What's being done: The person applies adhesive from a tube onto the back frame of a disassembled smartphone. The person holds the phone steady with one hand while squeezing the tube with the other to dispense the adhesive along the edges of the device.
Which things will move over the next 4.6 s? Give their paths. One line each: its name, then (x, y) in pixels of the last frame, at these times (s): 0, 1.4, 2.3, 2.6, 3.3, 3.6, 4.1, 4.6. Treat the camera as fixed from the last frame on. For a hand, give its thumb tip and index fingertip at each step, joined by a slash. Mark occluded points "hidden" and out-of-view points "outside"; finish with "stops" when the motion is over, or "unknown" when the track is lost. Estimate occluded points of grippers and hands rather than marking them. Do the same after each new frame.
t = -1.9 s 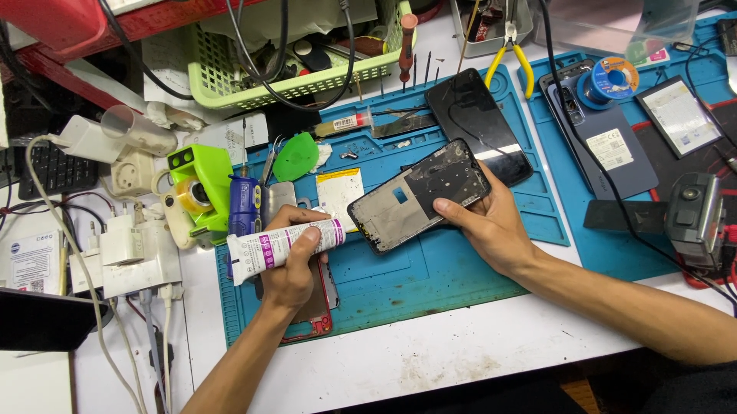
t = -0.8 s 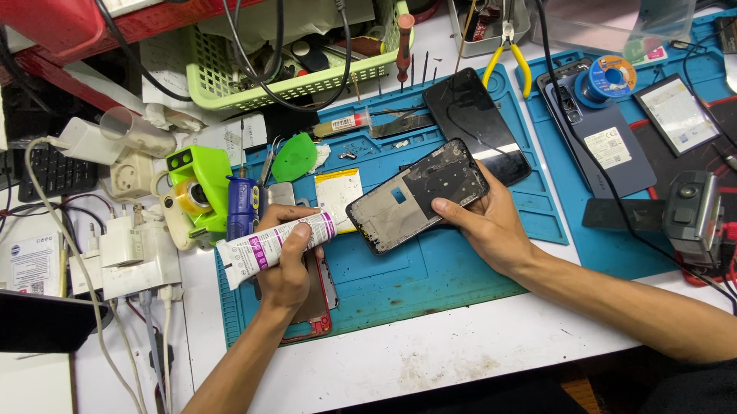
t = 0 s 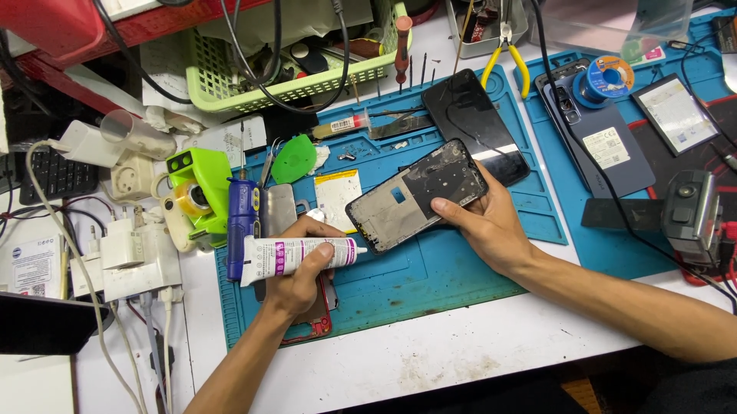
white and magenta adhesive tube: (299, 255) (303, 257) (300, 255) (298, 254) (297, 253) (288, 251) (269, 239) (279, 228)
left hand: (331, 247)/(343, 240) (333, 247)/(344, 239) (332, 246)/(345, 238) (329, 244)/(341, 236) (327, 242)/(341, 233) (317, 238)/(331, 227) (291, 220)/(296, 194) (270, 208)/(297, 183)
right hand: (435, 199)/(438, 170) (436, 200)/(438, 171) (436, 200)/(438, 171) (436, 200)/(438, 171) (437, 199)/(439, 171) (436, 199)/(439, 171) (435, 204)/(441, 174) (433, 213)/(443, 190)

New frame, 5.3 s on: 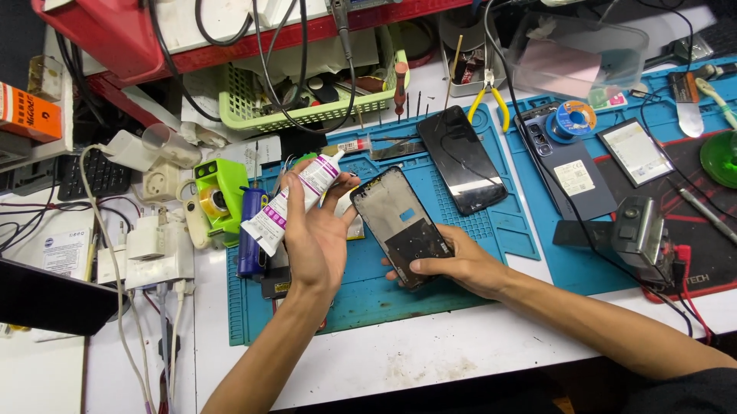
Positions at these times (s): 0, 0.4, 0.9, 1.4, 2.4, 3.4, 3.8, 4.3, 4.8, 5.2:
white and magenta adhesive tube: (293, 204) (302, 220) (281, 216) (285, 228) (286, 228) (286, 228) (285, 228) (286, 227) (294, 234) (291, 232)
left hand: (286, 181)/(311, 165) (326, 210)/(328, 191) (298, 198)/(315, 192) (306, 211)/(316, 212) (308, 212)/(316, 213) (309, 211)/(320, 209) (310, 212)/(321, 207) (309, 211)/(320, 206) (320, 221)/(330, 219) (315, 224)/(330, 220)
right hand: (402, 270)/(392, 257) (405, 276)/(388, 245) (404, 266)/(386, 214) (402, 265)/(387, 215) (401, 262)/(384, 214) (402, 264)/(385, 218) (403, 263)/(387, 214) (403, 264)/(389, 212) (403, 262)/(389, 213) (395, 251)/(380, 216)

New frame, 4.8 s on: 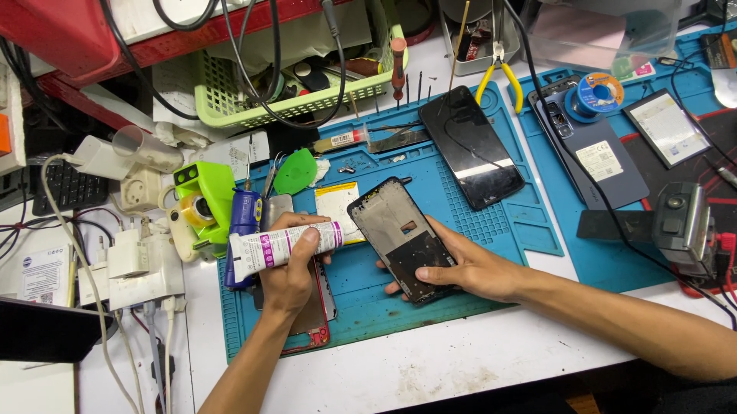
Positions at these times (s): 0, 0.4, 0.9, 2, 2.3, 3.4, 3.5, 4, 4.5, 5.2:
right hand: (411, 273)/(391, 216) (401, 262)/(381, 221) (390, 282)/(369, 245) (385, 269)/(367, 241) (386, 269)/(367, 239) (385, 266)/(363, 237) (388, 261)/(363, 233) (389, 252)/(364, 230) (388, 260)/(363, 235) (386, 268)/(366, 238)

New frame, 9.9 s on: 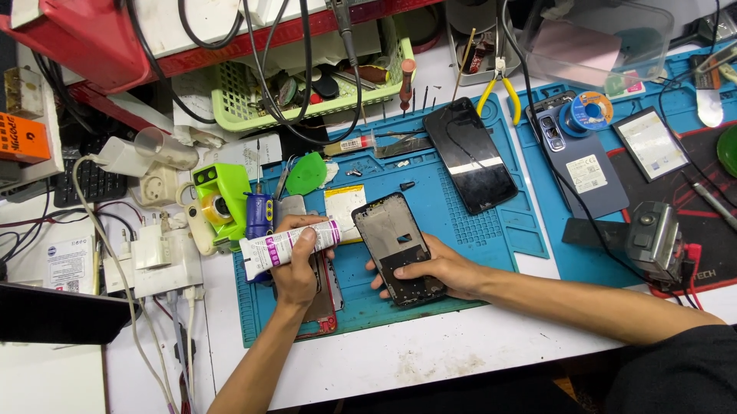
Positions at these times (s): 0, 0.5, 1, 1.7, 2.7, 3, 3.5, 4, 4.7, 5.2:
white and magenta adhesive tube: (290, 244) (299, 248) (312, 252) (312, 251) (309, 252) (307, 249) (305, 249) (299, 247) (322, 242) (324, 249)
black and grey smartphone frame: (398, 250) (399, 251) (400, 247) (402, 248) (399, 246) (399, 245) (400, 246) (399, 243) (415, 217) (413, 223)
left hand: (309, 230)/(321, 227) (319, 236)/(332, 234) (333, 242)/(344, 240) (335, 242)/(346, 242) (331, 241)/(343, 239) (329, 239)/(341, 237) (326, 237)/(339, 233) (317, 235)/(332, 230) (341, 238)/(355, 225) (349, 241)/(356, 236)
right hand: (391, 272)/(374, 248) (391, 272)/(374, 246) (394, 272)/(376, 245) (394, 270)/(376, 243) (392, 270)/(374, 243) (393, 268)/(375, 241) (393, 268)/(374, 241) (392, 263)/(372, 238) (440, 193)/(388, 209) (440, 198)/(388, 214)

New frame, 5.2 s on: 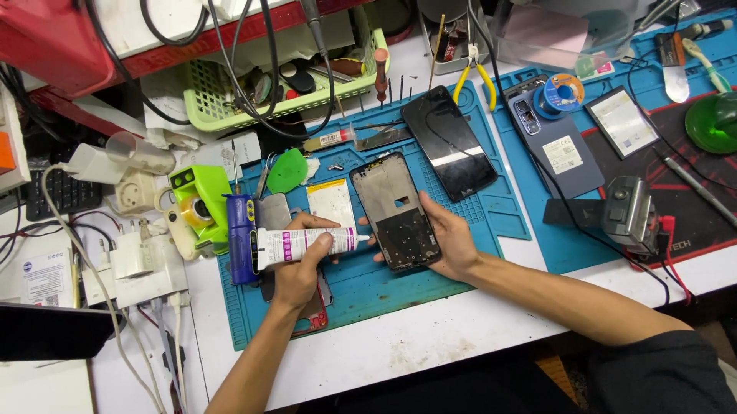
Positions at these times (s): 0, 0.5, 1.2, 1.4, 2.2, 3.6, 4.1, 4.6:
white and magenta adhesive tube: (306, 244) (313, 246) (315, 247) (315, 246) (311, 245) (316, 248) (332, 261) (333, 261)
left hand: (331, 235)/(339, 229) (333, 235)/(337, 229) (337, 238)/(342, 232) (335, 236)/(339, 230) (330, 234)/(336, 228) (336, 238)/(341, 233) (355, 256)/(360, 251) (357, 257)/(362, 253)

